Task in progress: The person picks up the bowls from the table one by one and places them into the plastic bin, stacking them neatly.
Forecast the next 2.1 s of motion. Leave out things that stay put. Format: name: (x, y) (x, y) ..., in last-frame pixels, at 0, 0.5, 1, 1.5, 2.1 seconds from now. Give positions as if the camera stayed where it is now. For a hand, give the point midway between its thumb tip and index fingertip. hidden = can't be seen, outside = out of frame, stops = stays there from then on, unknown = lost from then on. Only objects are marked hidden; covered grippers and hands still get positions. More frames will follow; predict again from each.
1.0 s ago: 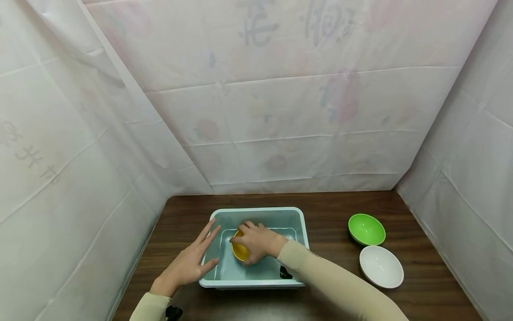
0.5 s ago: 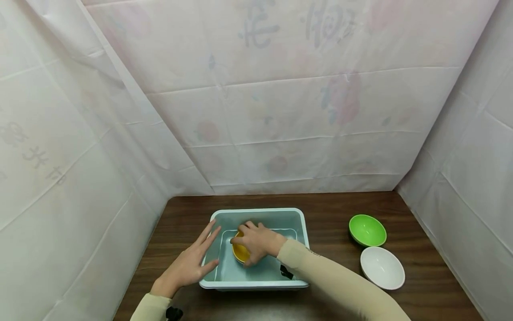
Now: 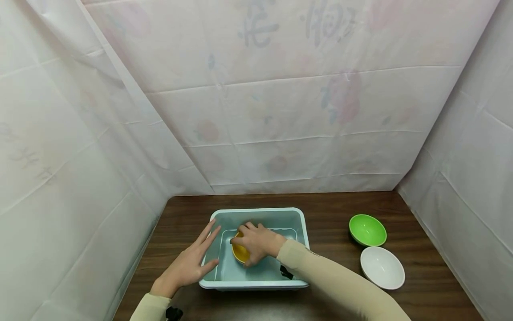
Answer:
right hand: (230, 256) (230, 256) (229, 256) (227, 249) (235, 239)

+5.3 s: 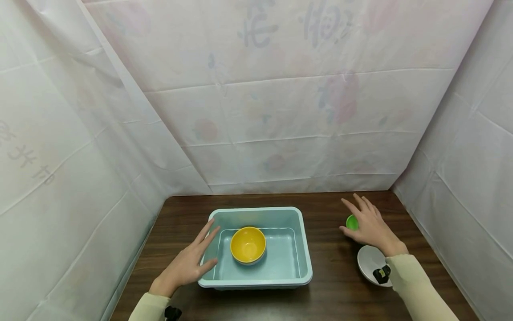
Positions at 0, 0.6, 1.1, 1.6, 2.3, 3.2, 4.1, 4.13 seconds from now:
right hand: (336, 214) (342, 215) (342, 220) (344, 224) (344, 226) (345, 227) (339, 221) (339, 221)

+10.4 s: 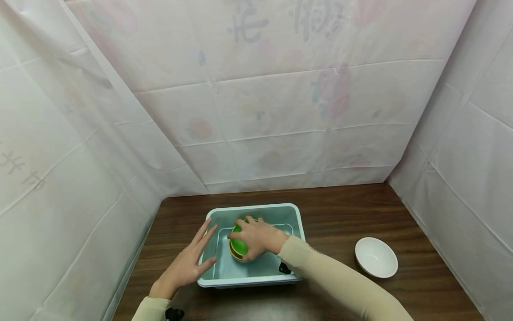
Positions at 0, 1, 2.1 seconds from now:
right hand: (227, 249) (225, 251) (252, 221)

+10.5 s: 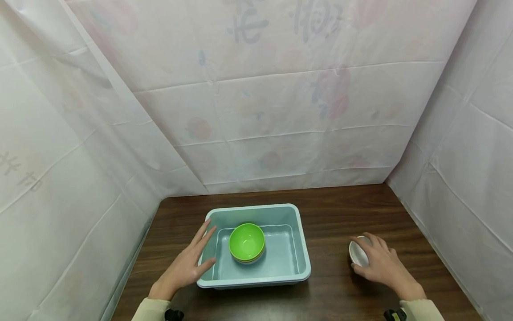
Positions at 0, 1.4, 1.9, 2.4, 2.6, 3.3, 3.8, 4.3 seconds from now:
white bowl: (368, 254) (362, 252) (361, 251) (360, 249) (358, 248) (356, 248) stops
right hand: (346, 253) (340, 252) (339, 251) (338, 248) (337, 247) (334, 245) stops

